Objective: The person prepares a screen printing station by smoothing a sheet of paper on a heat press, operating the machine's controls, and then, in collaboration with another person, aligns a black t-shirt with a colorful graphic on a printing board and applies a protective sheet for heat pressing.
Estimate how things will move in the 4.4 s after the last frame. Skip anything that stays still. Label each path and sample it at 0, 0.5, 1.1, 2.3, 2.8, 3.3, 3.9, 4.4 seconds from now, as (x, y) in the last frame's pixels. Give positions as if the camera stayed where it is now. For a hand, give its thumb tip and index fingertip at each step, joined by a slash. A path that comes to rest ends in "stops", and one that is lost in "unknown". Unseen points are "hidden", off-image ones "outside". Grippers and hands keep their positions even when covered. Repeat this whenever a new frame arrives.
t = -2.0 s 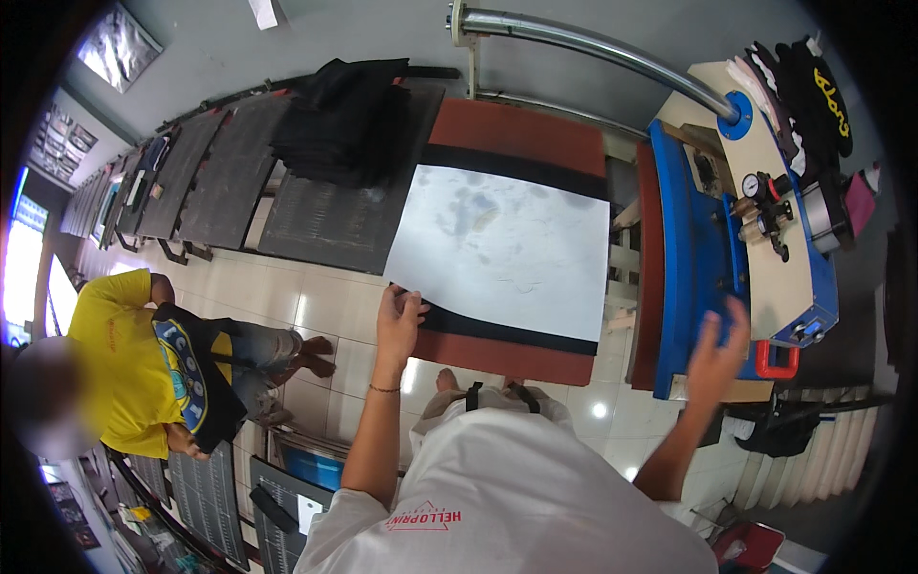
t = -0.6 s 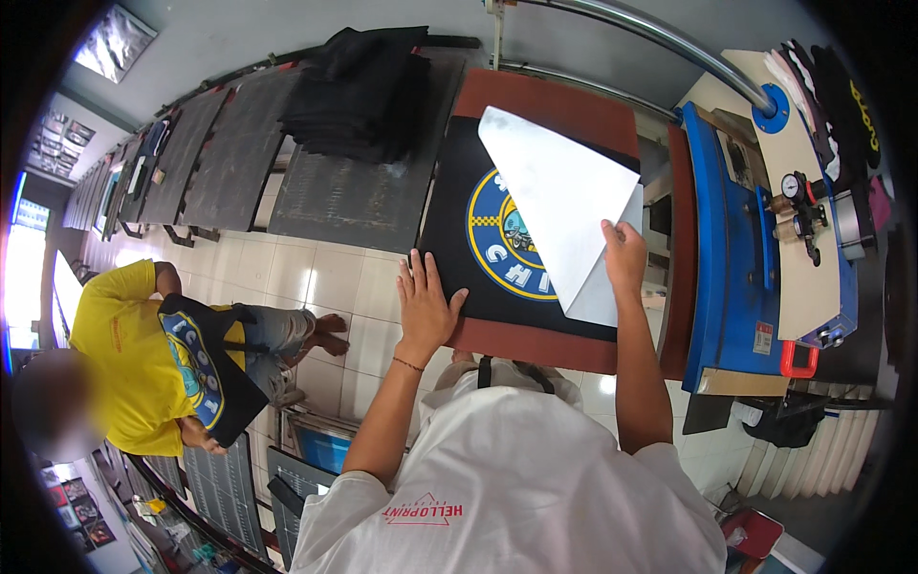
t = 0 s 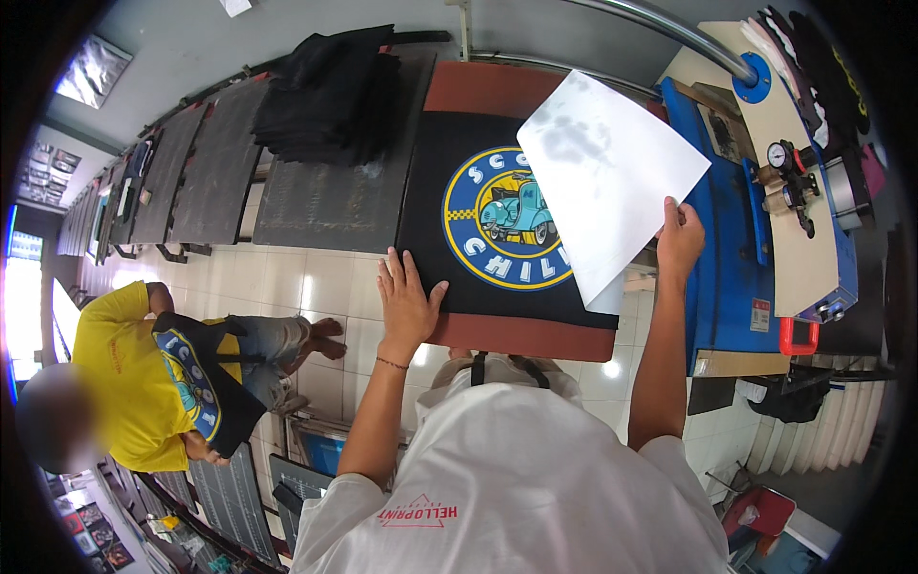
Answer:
white protective paper sheet: (608, 179) (683, 169) (768, 313) (750, 347) (741, 334) (744, 326) (752, 300) (723, 262)
black fabric with Scoot Chill scooter print: (509, 215) (509, 215) (509, 215) (518, 218) (492, 224) (486, 225) (454, 238) (404, 270)
left hand: (443, 284)/(404, 253) (444, 283)/(405, 253) (548, 280)/(532, 235) (385, 266)/(388, 277) (348, 279)/(381, 281) (359, 286)/(382, 267) (335, 305)/(361, 277) (339, 328)/(345, 298)
right hand: (669, 197)/(670, 208) (749, 207)/(747, 217) (845, 409)/(841, 400) (826, 420)/(822, 410) (828, 390)/(825, 379) (832, 377)/(833, 369) (832, 341)/(828, 324) (802, 261)/(793, 248)

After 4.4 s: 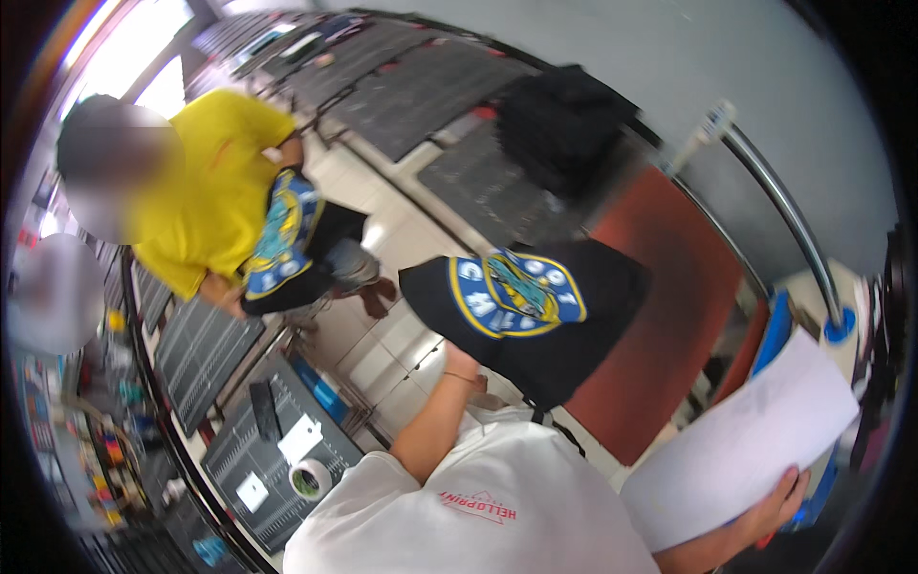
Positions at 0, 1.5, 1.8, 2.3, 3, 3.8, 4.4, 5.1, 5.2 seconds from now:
white protective paper sheet: (746, 445) (742, 413) (743, 415) (732, 414) (732, 417) (696, 370) (658, 380) outside outside
black fabric with Scoot Chill scooter print: (522, 296) (507, 261) (505, 257) (465, 269) (409, 91) (430, 140) stops
left hand: (444, 299)/(468, 281) (542, 312)/(538, 289) (541, 309)/(539, 286) (480, 300)/(487, 280) (377, 88)/(390, 77) (440, 203)/(448, 209) (535, 261)/(533, 269) (652, 560)/(647, 558) outside/(640, 572)
right hand: (797, 471)/(795, 462) (804, 451)/(801, 449) (804, 452)/(802, 448) (790, 456)/(789, 455) (775, 399)/(787, 400) (777, 389)/(774, 397) (720, 424)/(717, 429) outside outside

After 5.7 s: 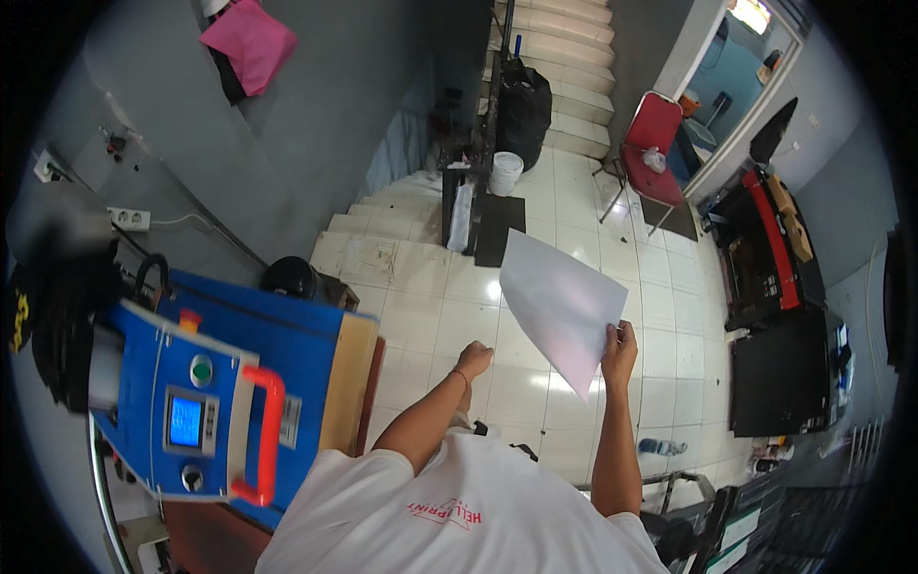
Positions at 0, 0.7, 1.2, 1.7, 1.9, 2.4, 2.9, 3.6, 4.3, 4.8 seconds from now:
white protective paper sheet: (562, 306) (471, 136) (462, 137) (462, 134) (458, 164) stops
left hand: (489, 350)/(483, 355) (405, 300)/(400, 311) (453, 372)/(459, 382) (474, 350)/(477, 359) (489, 374)/(491, 380) (501, 435)/(497, 435) (530, 519)/(526, 515) outside outside outside
right hand: (611, 324)/(609, 324) (514, 185)/(514, 183) (500, 186)/(491, 191) (452, 230)/(453, 236) (426, 260)/(426, 262) (440, 465)/(435, 461) outside outside outside outside

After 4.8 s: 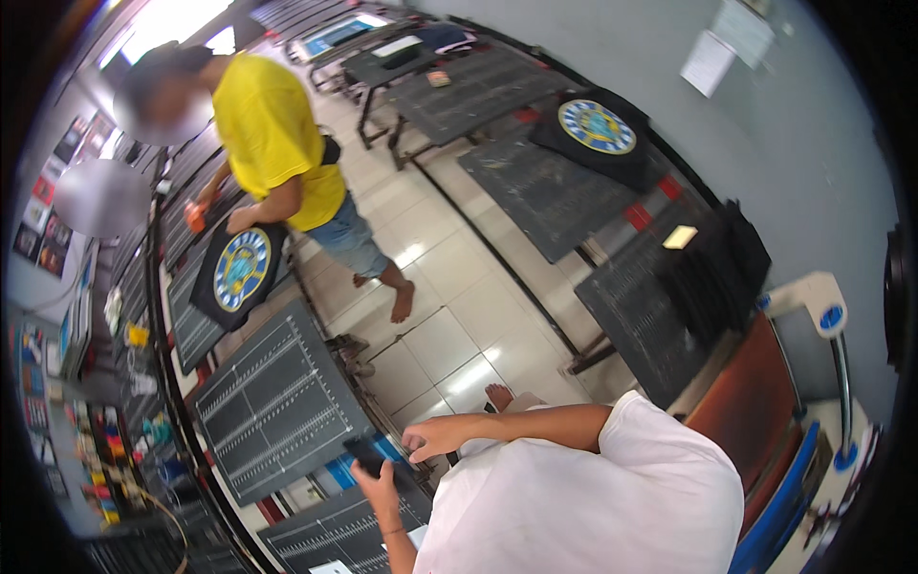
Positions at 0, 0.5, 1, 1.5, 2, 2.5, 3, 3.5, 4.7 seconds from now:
black fabric with Scoot Chill scooter print: (595, 128) (595, 128) (595, 128) (595, 128) (540, 161) (497, 213) (358, 369) (229, 510) (226, 573)
black smartphone: (367, 456) (598, 313) (648, 309) hidden hidden hidden hidden hidden hidden
left hand: (389, 460)/(363, 454) (482, 375)/(460, 344) (418, 412)/(413, 404) (416, 379)/(412, 383) (494, 239)/(511, 248) (469, 251)/(477, 251) (349, 497)/(348, 484) outside (322, 572)/outside
right hand: (414, 454)/(411, 442) (600, 326)/(609, 314) (658, 315)/(664, 311) (601, 191)/(607, 183) (515, 209)/(513, 206) (567, 198)/(568, 193) (371, 176)/(356, 187) (180, 372)/(186, 354) outside

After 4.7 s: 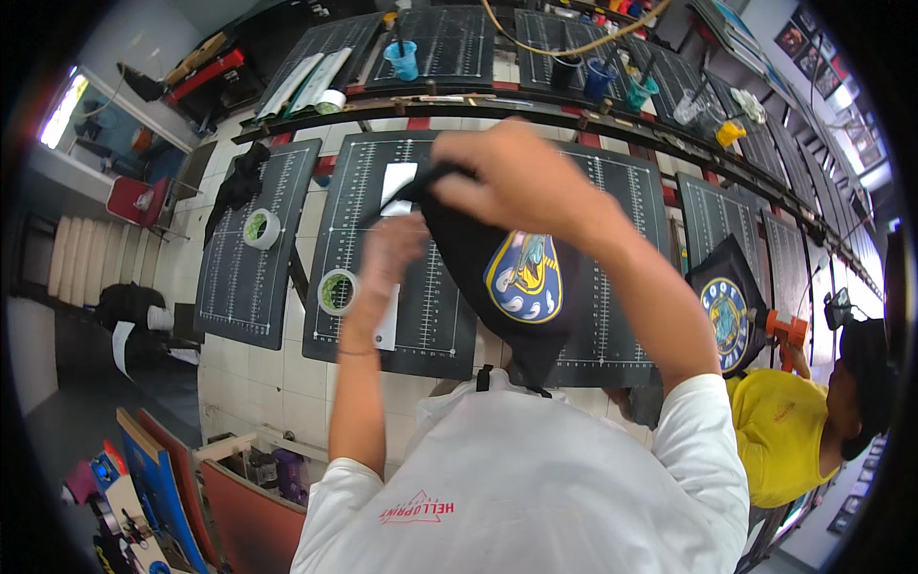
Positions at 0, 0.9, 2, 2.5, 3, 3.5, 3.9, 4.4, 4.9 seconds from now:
black fabric with Scoot Chill scooter print: (516, 276) (527, 256) (513, 283) stops
left hand: (418, 269)/(414, 226) (408, 222)/(383, 211) (417, 234)/(401, 226) (406, 212)/(400, 214) (474, 223)/(462, 198) (484, 328)/(471, 296) (483, 347)/(471, 313) (497, 378)/(502, 346) (488, 335)/(472, 305)
right hand: (450, 189)/(454, 172) (631, 259)/(631, 266) (611, 259)/(625, 257) (609, 225)/(619, 224) (585, 234)/(603, 217) (583, 332)/(600, 326) (597, 355)/(607, 354) (595, 357)/(605, 360) (599, 363)/(612, 372)

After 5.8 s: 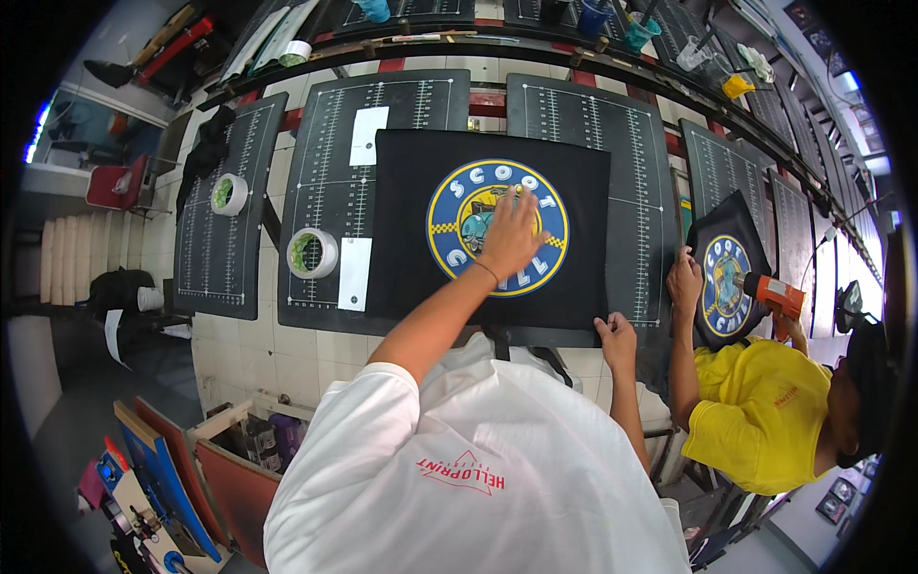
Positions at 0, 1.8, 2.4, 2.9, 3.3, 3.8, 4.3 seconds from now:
left hand: (546, 235)/(531, 198) (432, 300)/(420, 282) (434, 299)/(421, 281) unknown

